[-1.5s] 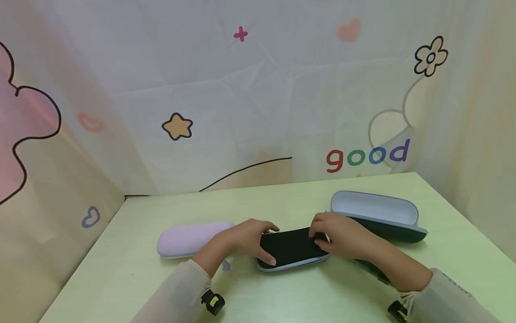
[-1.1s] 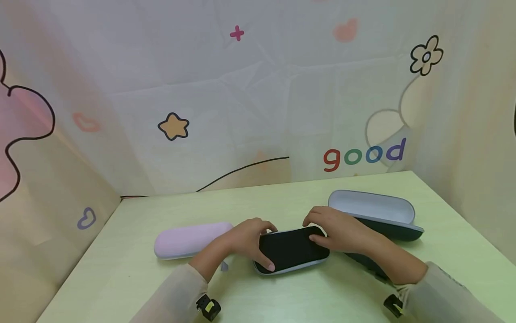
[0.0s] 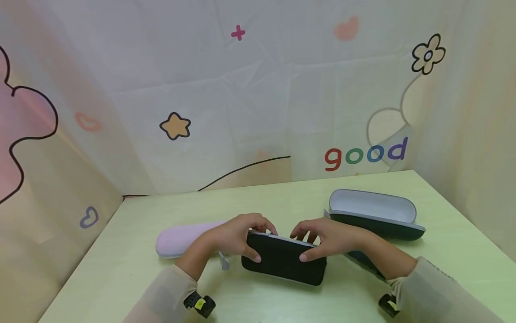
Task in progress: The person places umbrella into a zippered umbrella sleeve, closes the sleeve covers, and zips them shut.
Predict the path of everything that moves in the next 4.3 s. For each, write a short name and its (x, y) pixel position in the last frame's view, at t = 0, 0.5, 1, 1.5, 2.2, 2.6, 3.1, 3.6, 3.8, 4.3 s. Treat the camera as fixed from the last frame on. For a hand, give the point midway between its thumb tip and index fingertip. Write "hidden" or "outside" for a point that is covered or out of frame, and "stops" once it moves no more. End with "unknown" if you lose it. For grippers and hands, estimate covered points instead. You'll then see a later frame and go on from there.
black zippered umbrella case: (285, 257) (280, 253) (282, 233) (279, 225) (275, 231) (280, 238) (282, 241) (283, 243) (280, 241) (274, 233)
left hand: (271, 241) (266, 225) (251, 198) (264, 211) (265, 214) (270, 217) (272, 218) (272, 217) (270, 216) (262, 211)
right hand: (296, 242) (295, 244) (293, 230) (289, 224) (293, 217) (296, 211) (297, 215) (298, 218) (297, 221) (298, 227)

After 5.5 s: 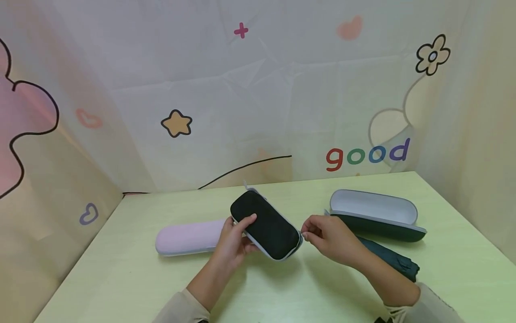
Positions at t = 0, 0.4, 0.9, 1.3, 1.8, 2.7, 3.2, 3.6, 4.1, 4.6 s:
black zippered umbrella case: (266, 224) (266, 225) (264, 223) (262, 222) (259, 221) (257, 217) (271, 209) (282, 212) (282, 230) (267, 260)
left hand: (254, 209) (253, 210) (251, 208) (249, 209) (247, 210) (243, 207) (242, 202) (248, 205) (258, 220) (273, 224)
right hand: (303, 231) (304, 232) (304, 232) (303, 233) (301, 237) (297, 235) (313, 210) (323, 203) (317, 208) (302, 221)

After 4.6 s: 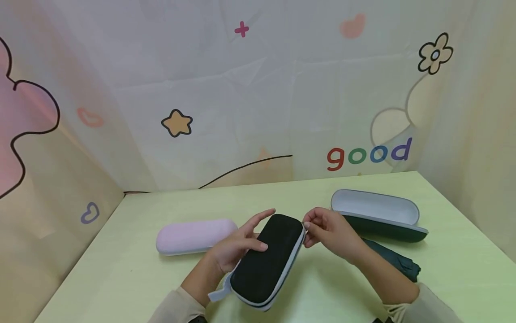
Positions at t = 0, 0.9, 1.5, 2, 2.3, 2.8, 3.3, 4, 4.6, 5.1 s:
black zippered umbrella case: (268, 260) (270, 262) (270, 248) (264, 234) (260, 229) (256, 224) (266, 217) (273, 219) (267, 215) (268, 213)
left hand: (274, 224) (274, 224) (264, 215) (251, 208) (245, 205) (241, 205) (236, 202) (246, 206) stops
right hand: (303, 221) (301, 230) (295, 238) (296, 239) (297, 237) (296, 242) (306, 223) (315, 213) (311, 217) (307, 224)

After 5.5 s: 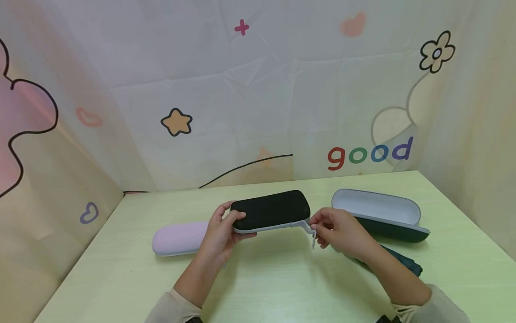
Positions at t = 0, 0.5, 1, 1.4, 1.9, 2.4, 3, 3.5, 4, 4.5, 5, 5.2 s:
black zippered umbrella case: (270, 212) (273, 224) (276, 229) (279, 231) stops
folded dark green umbrella: (378, 254) (378, 254) (378, 254) (378, 254) (378, 254) (378, 254) (378, 254) (375, 257) (375, 258) (378, 261) (389, 258) (390, 246)
left hand: (245, 205) (252, 209) (254, 213) (255, 226) (262, 228) (287, 222) (315, 211) (331, 200) (342, 201) (340, 202) (330, 197) (328, 199)
right hand: (309, 224) (319, 223) (325, 224) (328, 228) (334, 230) (345, 234) (355, 246) (357, 248) (358, 251) (361, 253) (369, 250) (372, 240)

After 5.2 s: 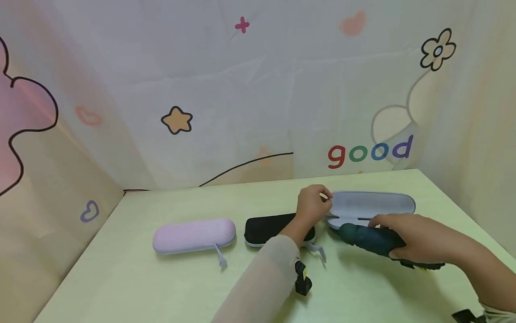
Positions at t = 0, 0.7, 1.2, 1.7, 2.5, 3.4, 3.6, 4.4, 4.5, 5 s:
dark green zippered umbrella case: (374, 219) (374, 219) (375, 222) (375, 224) (377, 232) (380, 233) (380, 234) (376, 227) (374, 224) (356, 217)
folded dark green umbrella: (390, 244) (375, 220) (374, 230) (373, 229) hidden hidden hidden hidden hidden hidden
left hand: (328, 197) (330, 192) (332, 193) (334, 200) (343, 221) (342, 214) (343, 214) (341, 202) (339, 199) (322, 192)
right hand: (373, 238) (360, 215) (357, 226) (367, 221) (395, 214) (395, 219) (394, 220) (394, 222) (391, 220) (377, 213)

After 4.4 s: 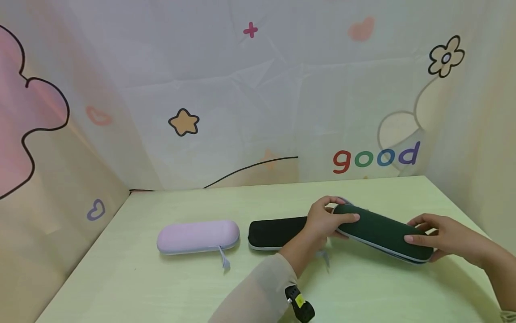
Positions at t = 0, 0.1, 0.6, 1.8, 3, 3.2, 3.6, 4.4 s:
dark green zippered umbrella case: (382, 233) (379, 230) (362, 222) (350, 216) (334, 206) (337, 213) (344, 225) (345, 230)
left hand: (346, 206) (344, 204) (328, 196) (314, 194) (318, 196) (321, 199) (329, 209) (333, 212)
right hand: (400, 228) (397, 226) (383, 219) (371, 212) (354, 209) (357, 201) (356, 202) (358, 206)

